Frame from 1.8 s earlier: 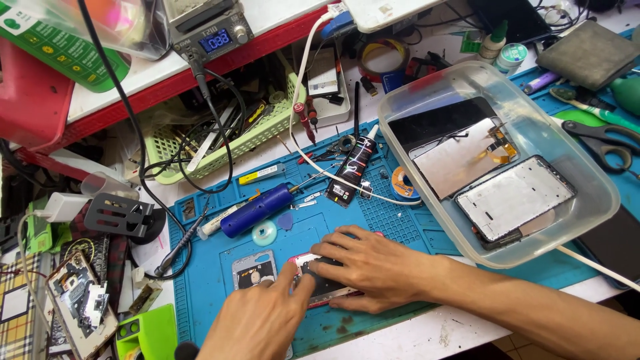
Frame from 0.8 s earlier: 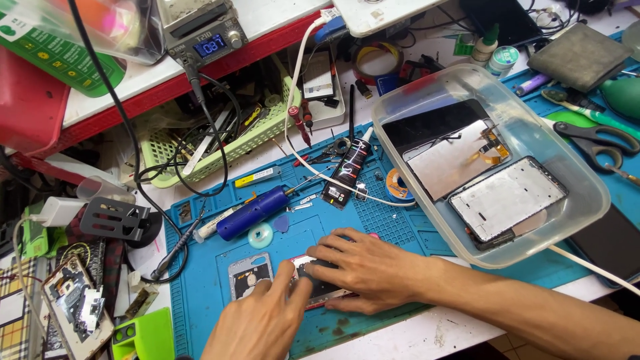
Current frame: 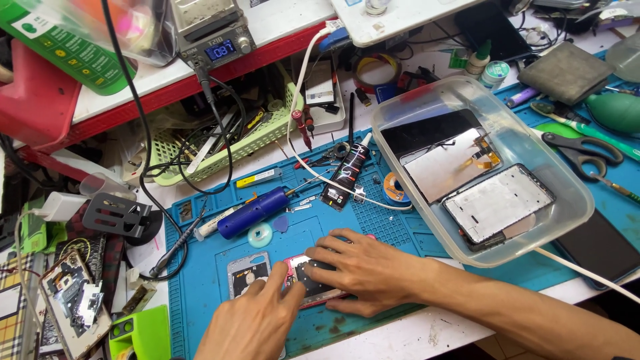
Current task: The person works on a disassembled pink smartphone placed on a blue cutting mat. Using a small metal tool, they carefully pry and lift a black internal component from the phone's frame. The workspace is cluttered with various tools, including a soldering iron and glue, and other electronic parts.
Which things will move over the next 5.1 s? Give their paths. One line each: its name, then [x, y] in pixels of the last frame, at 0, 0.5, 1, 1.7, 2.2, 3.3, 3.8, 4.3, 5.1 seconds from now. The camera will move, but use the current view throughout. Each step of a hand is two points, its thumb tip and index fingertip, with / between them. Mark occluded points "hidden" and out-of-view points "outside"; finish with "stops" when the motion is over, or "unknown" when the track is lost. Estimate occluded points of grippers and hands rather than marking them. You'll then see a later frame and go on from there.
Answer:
small metal pry tool: hidden hidden hidden [281, 307] [274, 305] [275, 290] [275, 291] hidden hidden
left hand: [275, 315]/[286, 296] [297, 303]/[288, 296] [289, 312]/[275, 299] [277, 314]/[271, 303] [276, 312]/[268, 303] [277, 292]/[260, 293] [278, 293]/[263, 289] [277, 290]/[286, 287] [293, 282]/[296, 266]
right hand: [327, 305]/[313, 273] [319, 299]/[322, 291] [319, 306]/[332, 297] [338, 224]/[323, 227] [331, 220]/[314, 231] [323, 246]/[321, 251] [320, 248]/[320, 253] [319, 248]/[319, 252] [312, 280]/[305, 262]

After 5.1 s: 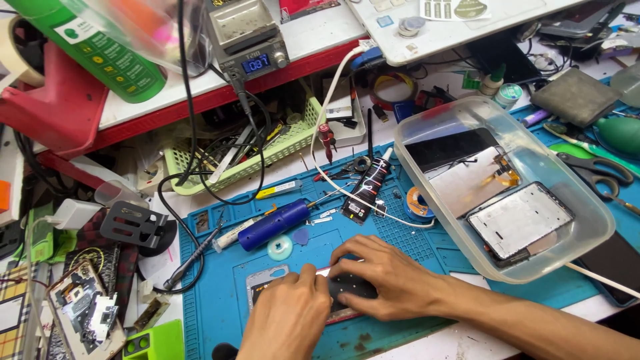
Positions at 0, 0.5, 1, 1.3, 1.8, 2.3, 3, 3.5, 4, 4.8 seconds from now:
left hand: [312, 299]/[314, 282] [319, 296]/[322, 277] [326, 303]/[324, 285] [347, 325]/[324, 297] [325, 302]/[324, 289] [320, 296]/[316, 285] [322, 307]/[321, 286] [319, 299]/[302, 293] [324, 305]/[304, 294] [294, 312]/[300, 289]
right hand: [340, 297]/[332, 278] [346, 327]/[330, 273] [350, 321]/[329, 276] [349, 320]/[334, 279] [349, 322]/[333, 280] [340, 322]/[330, 289] [341, 322]/[324, 318] [341, 321]/[319, 308] [335, 320]/[326, 304] [335, 299]/[337, 290]

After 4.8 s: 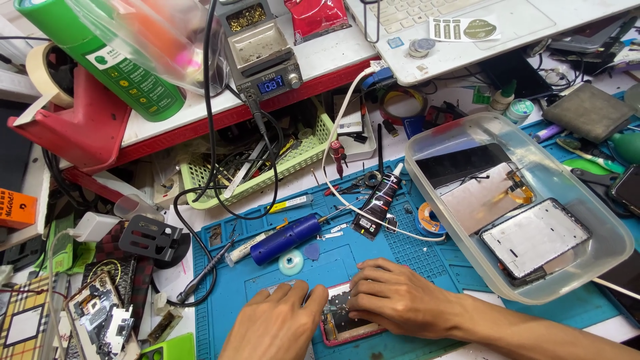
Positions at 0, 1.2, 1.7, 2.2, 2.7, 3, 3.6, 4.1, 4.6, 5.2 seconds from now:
left hand: [306, 327]/[312, 303] [296, 316]/[303, 313] [302, 317]/[307, 312] [305, 316]/[308, 310] [317, 309]/[319, 305] [317, 306]/[321, 298] [316, 303]/[318, 301] [326, 297]/[327, 299] [323, 298]/[321, 298] [324, 301]/[322, 304]

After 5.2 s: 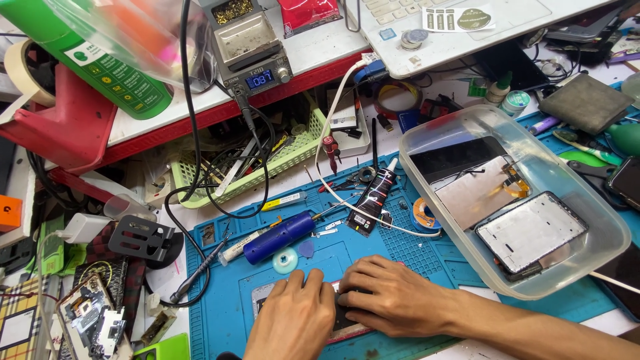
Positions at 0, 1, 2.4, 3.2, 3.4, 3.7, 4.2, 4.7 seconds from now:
left hand: [318, 299]/[316, 302] [327, 309]/[323, 301] [309, 312]/[312, 298] [322, 305]/[304, 306] [310, 309]/[313, 297] [311, 308]/[309, 302] [296, 307]/[297, 300] [294, 307]/[296, 300]

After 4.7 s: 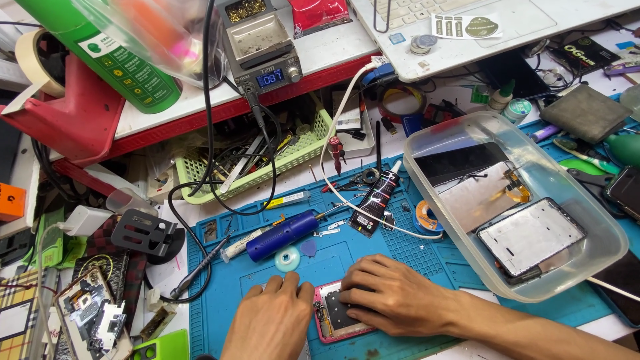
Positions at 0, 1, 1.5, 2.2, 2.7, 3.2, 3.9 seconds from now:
small metal pry tool: hidden hidden [306, 301] [306, 301] hidden hidden [273, 290]
left hand: [295, 306]/[297, 298] [305, 313]/[318, 302] [281, 311]/[288, 308] [282, 313]/[290, 311] [297, 316]/[302, 306] [302, 325]/[315, 306] [276, 311]/[254, 307]
right hand: [346, 312]/[341, 300] [344, 307]/[352, 298] [344, 313]/[345, 294] [342, 311]/[344, 295] [342, 309]/[345, 296] [344, 307]/[353, 301] [353, 347]/[338, 296]

